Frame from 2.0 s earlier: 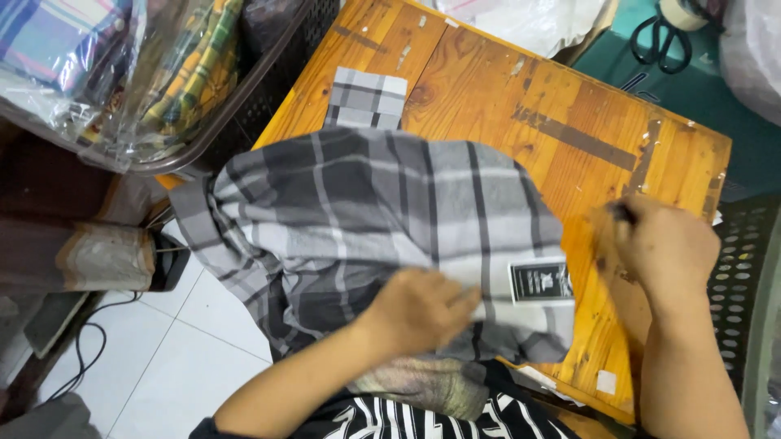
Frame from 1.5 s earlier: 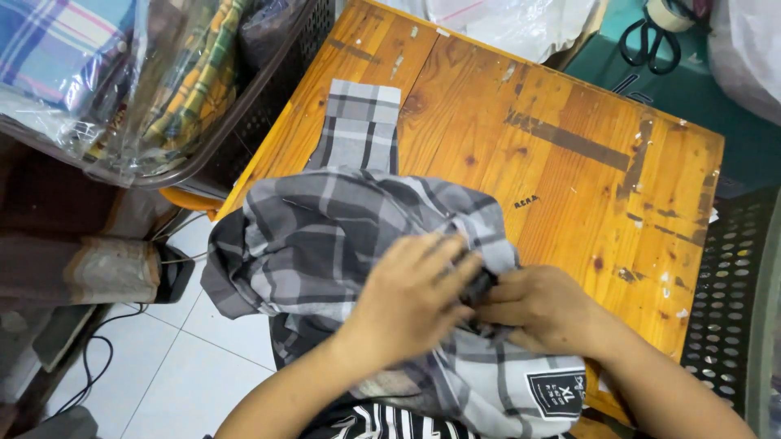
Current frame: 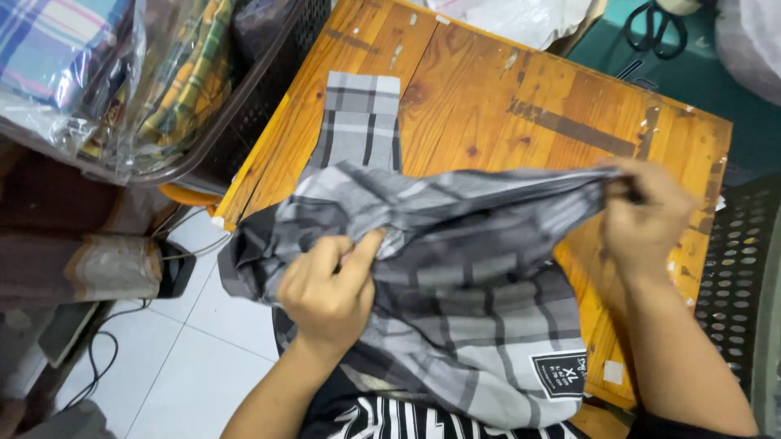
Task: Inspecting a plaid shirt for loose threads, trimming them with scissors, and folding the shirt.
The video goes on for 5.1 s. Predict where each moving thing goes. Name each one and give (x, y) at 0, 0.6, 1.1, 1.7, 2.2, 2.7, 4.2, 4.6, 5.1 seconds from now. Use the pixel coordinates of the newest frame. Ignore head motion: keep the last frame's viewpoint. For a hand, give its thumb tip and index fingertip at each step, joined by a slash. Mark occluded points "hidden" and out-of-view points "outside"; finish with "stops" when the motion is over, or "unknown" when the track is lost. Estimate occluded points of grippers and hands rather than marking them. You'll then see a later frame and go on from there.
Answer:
gray plaid shirt: (421, 262) (419, 267) (424, 270) (442, 260) (440, 274) (436, 308) (458, 301) (454, 306) (461, 304)
small black thread snips: (630, 191) (611, 210) hidden hidden (652, 248) (685, 277) (655, 258) (638, 252) (461, 257)
left hand: (346, 244)/(379, 235) (393, 282)/(391, 258) (411, 281)/(418, 275) (331, 241)/(306, 216) (179, 267)/(186, 256) outside (368, 310)/(369, 285) (404, 331)/(416, 299) (428, 288)/(431, 277)
right hand: (620, 178)/(602, 165) (574, 195)/(586, 174) (525, 237)/(514, 230) (596, 201)/(585, 209) (619, 260)/(596, 247) (653, 319)/(620, 259) (613, 274)/(601, 260) (601, 261)/(579, 227) (436, 279)/(424, 271)

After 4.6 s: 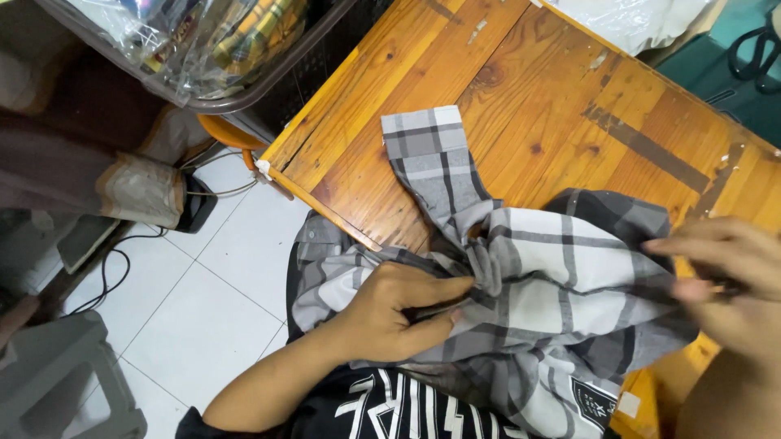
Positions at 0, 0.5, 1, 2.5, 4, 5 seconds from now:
gray plaid shirt: (506, 299) (522, 298) (526, 298) (513, 298) stops
small black thread snips: (722, 287) (537, 250) (510, 231) (489, 239) stops
left hand: (457, 313)/(476, 283) (487, 274)/(490, 265) (477, 260)/(469, 257) (466, 249)/(470, 247) stops
right hand: (678, 288)/(655, 247) (507, 267)/(490, 256) (477, 236)/(477, 238) (478, 238)/(472, 229) stops

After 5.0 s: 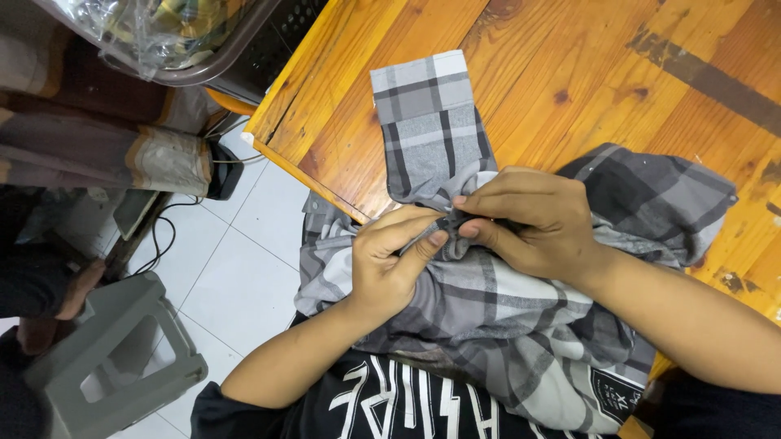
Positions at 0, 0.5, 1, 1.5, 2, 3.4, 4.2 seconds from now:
small black thread snips: (478, 219) (504, 202) (528, 186) (509, 189) (502, 207) (494, 213) (498, 207)
left hand: (446, 226)/(453, 224) (445, 223)/(458, 220) (450, 220)/(460, 216) (449, 220)/(458, 213) (434, 220)/(443, 208) (441, 219)/(443, 208) (450, 227)/(446, 216)
right hand: (458, 221)/(454, 207) (485, 214)/(459, 189) (473, 209)/(472, 179) (456, 202)/(456, 202) (446, 210)/(441, 201) (460, 206)/(454, 218) (460, 204)/(452, 205)

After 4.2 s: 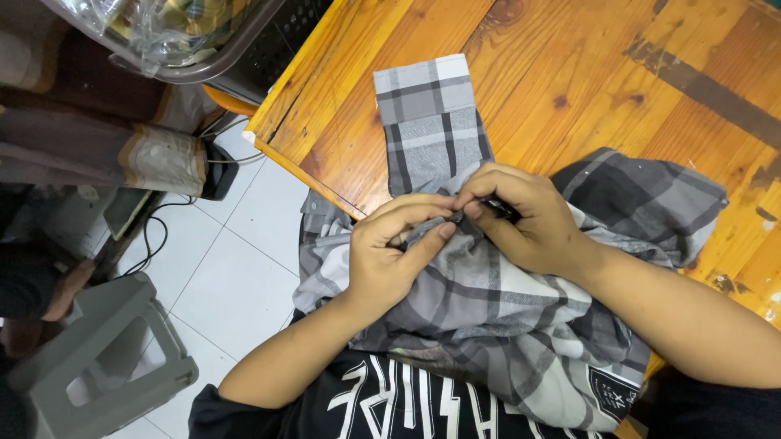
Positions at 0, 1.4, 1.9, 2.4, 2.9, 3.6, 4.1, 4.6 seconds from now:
gray plaid shirt: (498, 290) (495, 291) (497, 291) (499, 293) (500, 292) (500, 291) (495, 278) (520, 230)
small black thread snips: (500, 209) (466, 223) (466, 221) (467, 221) (469, 219) (503, 193) (510, 199) (742, 65)
left hand: (454, 227)/(449, 217) (449, 226)/(450, 211) (451, 226)/(451, 212) (451, 223)/(452, 209) (451, 223)/(452, 209) (448, 220)/(451, 207) (410, 203)/(400, 186) (358, 222)/(344, 218)
right hand: (463, 205)/(456, 206) (452, 220)/(449, 212) (453, 219)/(450, 212) (455, 219)/(452, 211) (454, 218)/(454, 209) (481, 197)/(468, 182) (469, 189)/(469, 194) (707, 30)/(701, 55)

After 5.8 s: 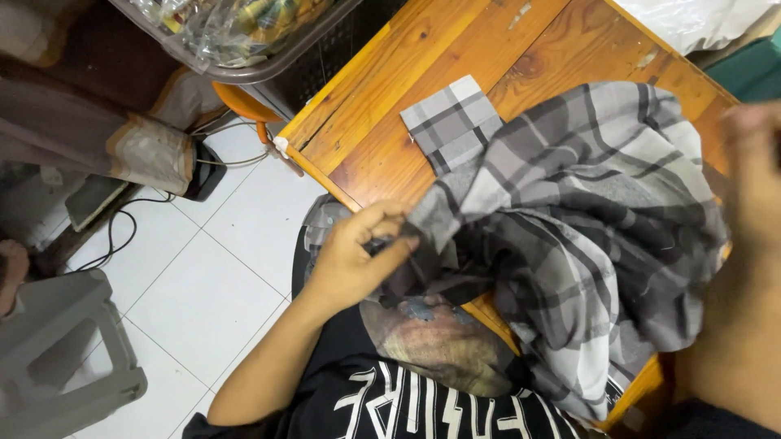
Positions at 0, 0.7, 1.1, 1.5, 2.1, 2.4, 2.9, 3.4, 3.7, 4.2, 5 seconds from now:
gray plaid shirt: (567, 219) (545, 200) (537, 200) (537, 198) (552, 200) (548, 200) (548, 198) (552, 199) stops
small black thread snips: hidden (485, 269) (486, 269) (488, 265) (517, 200) (515, 208) stops
left hand: (415, 245)/(411, 213) (339, 182)/(301, 141) (419, 270)/(426, 262) (416, 263)/(413, 266) (436, 263)/(443, 260) (455, 246)/(454, 247) (456, 246)/(453, 246) (449, 267)/(449, 269) (447, 272)/(448, 268) (455, 255)/(456, 255) (442, 267)/(447, 264)
right hand: (718, 138)/(708, 155) (466, 259)/(460, 238) (465, 260)/(462, 238) (467, 256)/(464, 236) (495, 195)/(497, 178) (493, 201)/(493, 185) (492, 204)/(496, 187) stops

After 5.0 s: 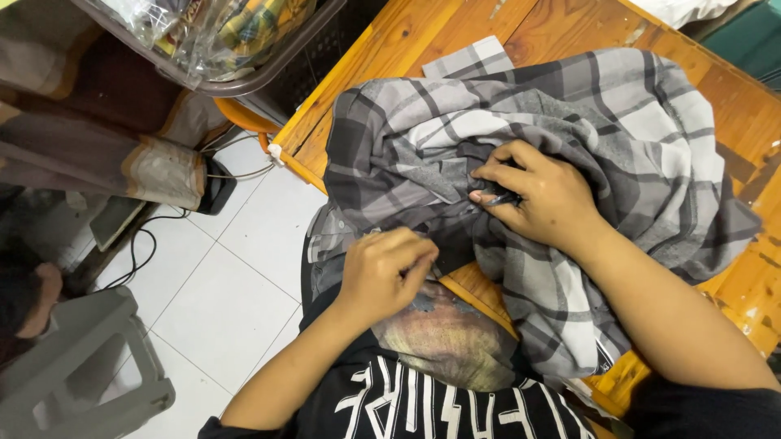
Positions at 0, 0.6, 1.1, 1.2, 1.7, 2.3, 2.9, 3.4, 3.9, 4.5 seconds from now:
small black thread snips: (502, 198) (501, 199) (502, 198) (503, 198) (501, 200) (501, 200) (500, 202) (439, 304) (483, 278) (482, 279)
left hand: (431, 257)/(435, 254) (425, 265)/(431, 259) (247, 216)/(211, 238) (272, 212)/(233, 208) (444, 266)/(443, 267) (350, 221)/(361, 229) (387, 239)/(382, 223) (390, 230)/(398, 238) (385, 233)/(380, 211) (443, 262)/(440, 247)
right hand: (478, 195)/(478, 175) (478, 195)/(478, 176) (477, 195)/(479, 174) (476, 195)/(479, 173) (479, 196)/(479, 175) (478, 196)/(479, 176) (475, 196)/(475, 177) (433, 308)/(408, 270) (451, 262)/(446, 255) (452, 257)/(446, 255)

